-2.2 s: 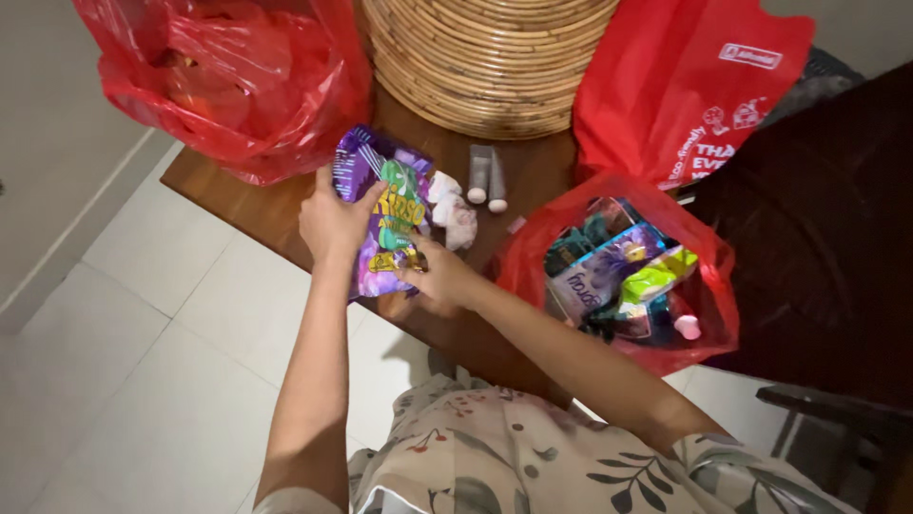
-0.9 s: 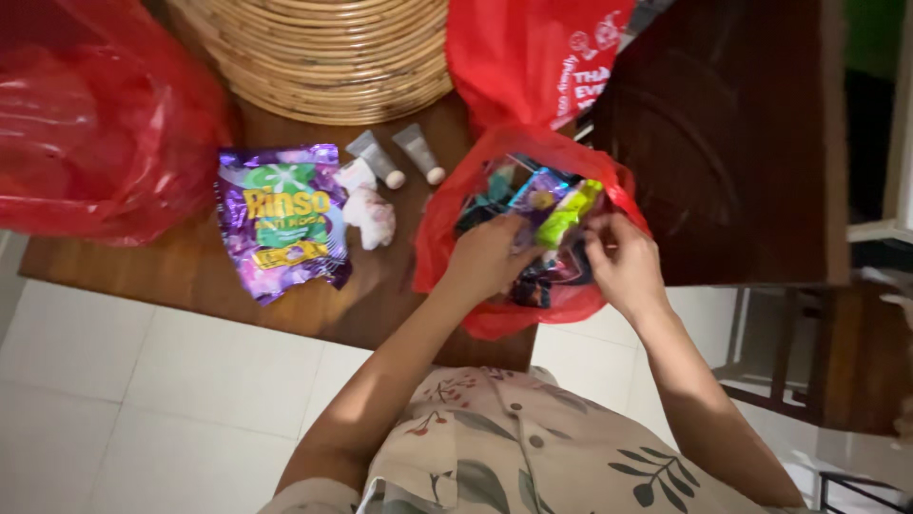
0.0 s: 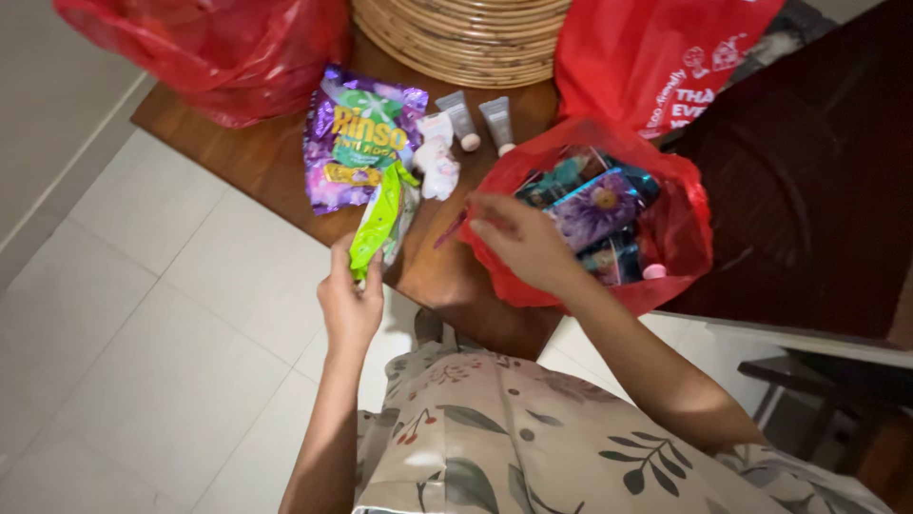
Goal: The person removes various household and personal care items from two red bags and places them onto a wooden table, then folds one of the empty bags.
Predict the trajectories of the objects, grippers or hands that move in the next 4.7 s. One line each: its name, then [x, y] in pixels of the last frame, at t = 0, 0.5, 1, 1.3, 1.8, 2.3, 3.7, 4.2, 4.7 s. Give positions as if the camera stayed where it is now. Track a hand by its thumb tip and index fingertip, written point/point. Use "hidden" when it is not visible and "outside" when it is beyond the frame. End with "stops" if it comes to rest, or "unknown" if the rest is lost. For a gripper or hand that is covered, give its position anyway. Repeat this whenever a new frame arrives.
lime green wipes pack: [382, 220] [386, 235] [429, 178] stops
blue floral Kispray pouch: [595, 211] [595, 211] [559, 224] [585, 215] [616, 175] [361, 88] [512, 55] [540, 57] [525, 59]
small red plastic bag: [588, 217] [588, 217] [588, 217] [593, 210] [603, 194] [573, 134] [573, 134] [573, 134] [592, 159]
left hand: [378, 258]/[361, 233] [394, 281]/[385, 250] [531, 279]/[530, 257] [540, 274]/[540, 258] [545, 258]/[540, 249] [360, 112]/[340, 107] [505, 82]/[492, 58] [523, 114]/[511, 86] [540, 212]/[533, 202]
right hand: [473, 230]/[471, 198] [425, 314]/[423, 298] [566, 235]/[582, 205] [611, 204]/[643, 179] [638, 179]/[656, 167] [443, 129]/[440, 133] [554, 104]/[559, 95] [580, 191]/[569, 191] [595, 168]/[602, 162]

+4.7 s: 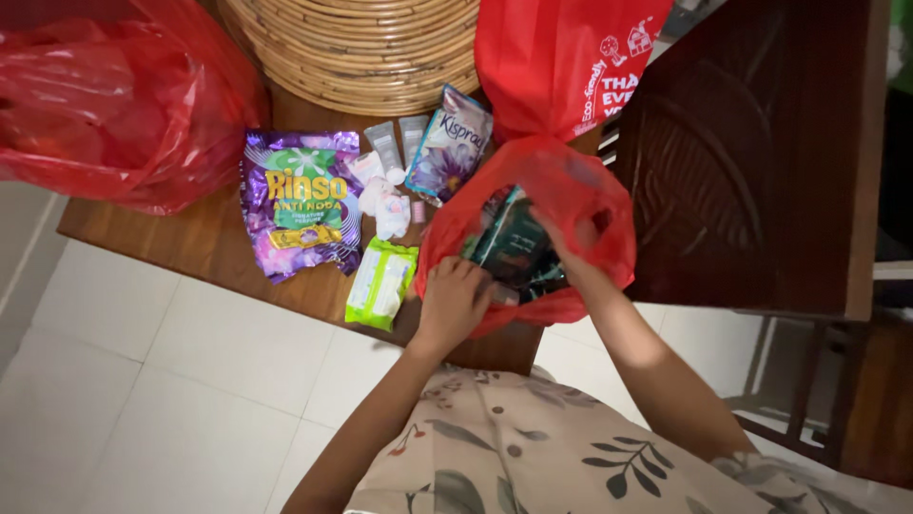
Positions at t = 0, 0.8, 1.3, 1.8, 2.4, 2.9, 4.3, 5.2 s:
teal Kispray pouch: [511, 240] [418, 250] [339, 288] [436, 300] [444, 252] [446, 242] [442, 251] [442, 251]
teal Kispray pouch: hidden hidden hidden hidden hidden hidden [507, 210] [507, 237]
small red plastic bag: [529, 236] [527, 238] [517, 240] [559, 213] [537, 236] [541, 244] [534, 232] [539, 242]
left hand: [495, 286]/[486, 277] [445, 298]/[422, 266] [358, 311]/[344, 297] [444, 321]/[436, 303] [448, 277]/[431, 256] [450, 257]/[422, 231] [513, 321]/[521, 274] [490, 283]/[482, 252]
right hand: [537, 210]/[543, 198] [431, 218]/[426, 206] [479, 311]/[457, 282] [628, 167]/[612, 157] [544, 258]/[534, 263] [486, 360]/[481, 332] [524, 167]/[555, 143] [533, 245]/[525, 215]

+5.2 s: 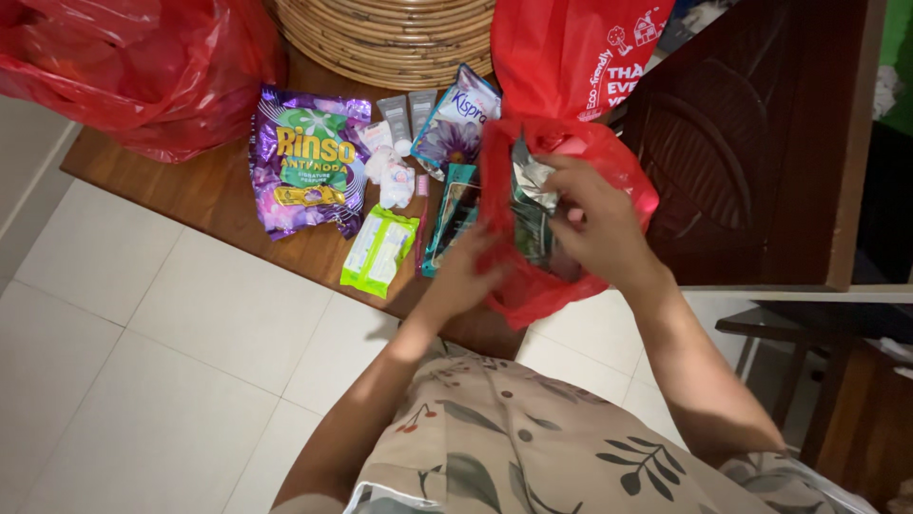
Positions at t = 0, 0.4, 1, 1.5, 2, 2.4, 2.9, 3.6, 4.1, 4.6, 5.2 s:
purple Rinso detergent bag: [310, 160] [310, 160] [310, 160] [310, 160] [310, 160] [310, 160] [310, 160] [269, 168] [313, 157] [335, 147] [333, 128]
teal Kispray pouch: [534, 203] [427, 225] [456, 130] [445, 129] stops
Colgate mouthwash bottle: hidden [527, 195] [527, 195] [546, 224] [546, 244] [571, 296] [407, 308] [216, 295] [163, 171] [211, 117] [223, 96]
small red plastic bag: [562, 214] [566, 196] [548, 205] [578, 225] [593, 249] [574, 247] [536, 219] stops
left hand: [505, 262]/[498, 231] [406, 237]/[422, 217] [441, 163]/[436, 135] [553, 260]/[542, 246] [530, 297]/[520, 291] [483, 284]/[485, 281] [392, 314]/[397, 291] [190, 276]/[185, 270] [161, 171]/[117, 151] [200, 122]/[157, 93] [258, 186]/[196, 162]
right hand: [555, 219]/[550, 187] [481, 292]/[429, 295] [512, 250]/[518, 253] [542, 214]/[560, 193] [535, 230]/[570, 201] [570, 266]/[553, 265] [410, 334]/[407, 268] [261, 256]/[237, 228] [270, 231]/[256, 208] [277, 213]/[266, 184] [281, 188]/[273, 176]

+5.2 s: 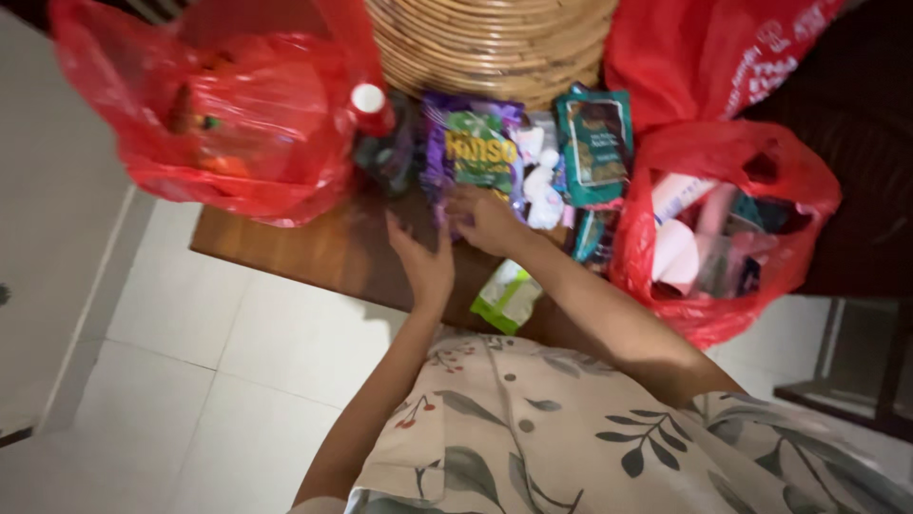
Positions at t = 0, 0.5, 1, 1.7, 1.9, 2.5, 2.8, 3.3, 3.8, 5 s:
teal Kispray pouch: [763, 216] [763, 216] [772, 214] [785, 212] [790, 211] [697, 147] [619, 121] [596, 143] stops
small clear box with green contents: [718, 267] [718, 267] [718, 267] [735, 253] [730, 245] [636, 267] [635, 270] [613, 280] [472, 296] [476, 258]
white cardboard roll: [671, 247] [671, 247] [671, 247] [671, 247] [671, 247] [671, 247] [671, 247] [671, 247] [671, 247] [646, 249]
white cardboard roll: [682, 268] [682, 268] [682, 268] [682, 268] [682, 268] [682, 268] [682, 268] [682, 268] [682, 268] [661, 273]
small red plastic bag: [720, 228] [720, 228] [711, 203] [706, 217] [672, 231] [672, 231] [672, 231] [672, 231] [672, 231] [690, 242]
left hand: [446, 223]/[388, 209] [674, 270]/[660, 233] [733, 268]/[711, 249] [722, 245]/[692, 223] [703, 242]/[684, 223] [603, 258]/[602, 252] [604, 258]/[604, 252] [583, 267]/[588, 262] [463, 290]/[457, 288] [664, 298]/[639, 243]
right hand: [459, 222]/[449, 212] [692, 258]/[687, 254] [764, 247]/[801, 209] [768, 206]/[773, 182] [758, 224]/[756, 209] [701, 99]/[691, 93] [646, 80]/[641, 76] [646, 215]/[638, 203] [553, 288]/[549, 273] [654, 244]/[648, 232]

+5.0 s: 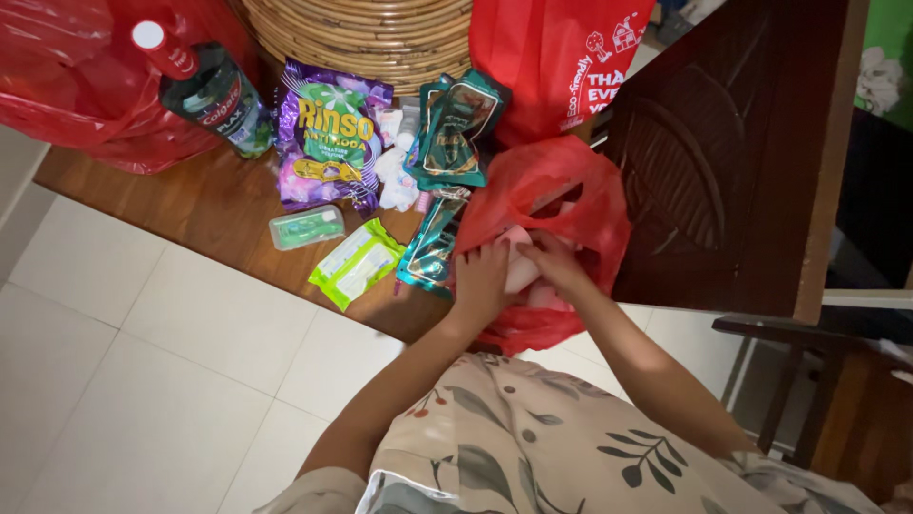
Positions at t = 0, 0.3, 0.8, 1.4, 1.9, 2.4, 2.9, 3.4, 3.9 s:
white cardboard roll: [512, 248] [507, 253] [422, 207] [393, 258] [242, 214] [269, 174] [291, 180] [291, 177] [236, 178]
white cardboard roll: [522, 273] [517, 273] [453, 231] [431, 264] [386, 232] [378, 233] [332, 200] [330, 184] [277, 184]
small red plastic bag: [542, 243] [535, 243] [510, 215] stops
left hand: [521, 297]/[503, 240] [519, 294]/[495, 230] [473, 284]/[442, 277] [395, 274]/[387, 257] [247, 218]/[252, 235] [279, 188]/[249, 197] [285, 199]/[264, 205] [299, 205]/[265, 203] [305, 193]/[279, 183]
right hand: [522, 246]/[522, 235] [514, 242]/[516, 228] [454, 197]/[458, 193] [402, 231]/[406, 232] [393, 208]/[388, 199] [388, 207]/[386, 196] [329, 164]/[332, 156] [331, 153]/[329, 146] [407, 190]/[399, 183]

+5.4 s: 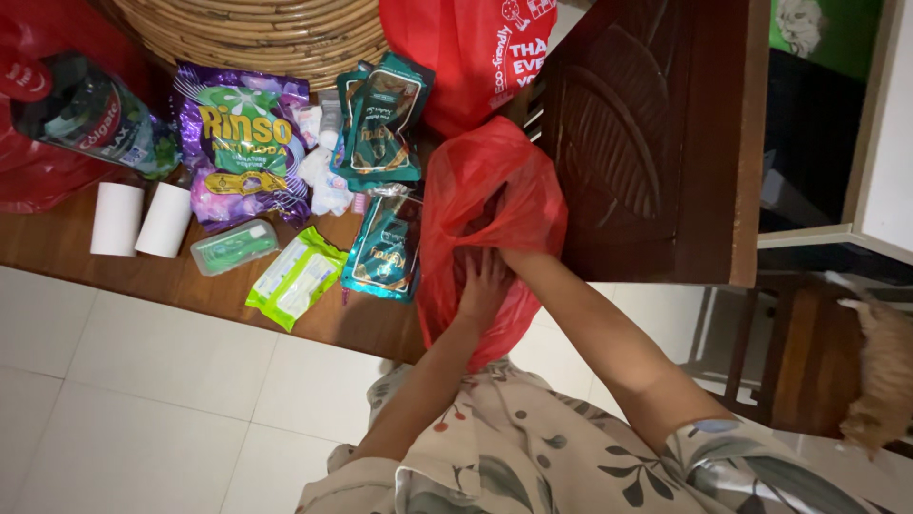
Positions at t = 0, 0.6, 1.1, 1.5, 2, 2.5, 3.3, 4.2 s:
white cardboard roll: hidden [460, 310] [303, 363] [256, 370] [227, 318] [240, 294] [157, 333] [157, 333]
white cardboard roll: hidden hidden [426, 287] [349, 299] [305, 289] [306, 262] [314, 256] [252, 295]
small red plastic bag: [492, 236] [475, 262] [473, 284] [448, 285] [450, 278] [450, 278] [442, 274] [402, 249]
left hand: [502, 288]/[510, 264] [467, 306]/[473, 269] [364, 317]/[373, 293] [340, 322]/[348, 301] [294, 303]/[296, 281] [315, 288]/[301, 278] [428, 357]/[436, 348] [290, 342]/[316, 337]
right hand: [498, 197]/[506, 170] [478, 204]/[481, 179] [464, 248]/[464, 230] [432, 238]/[431, 237] [395, 221]/[390, 218] [384, 226]/[382, 228] [387, 215]/[398, 224] [398, 270]/[384, 241]

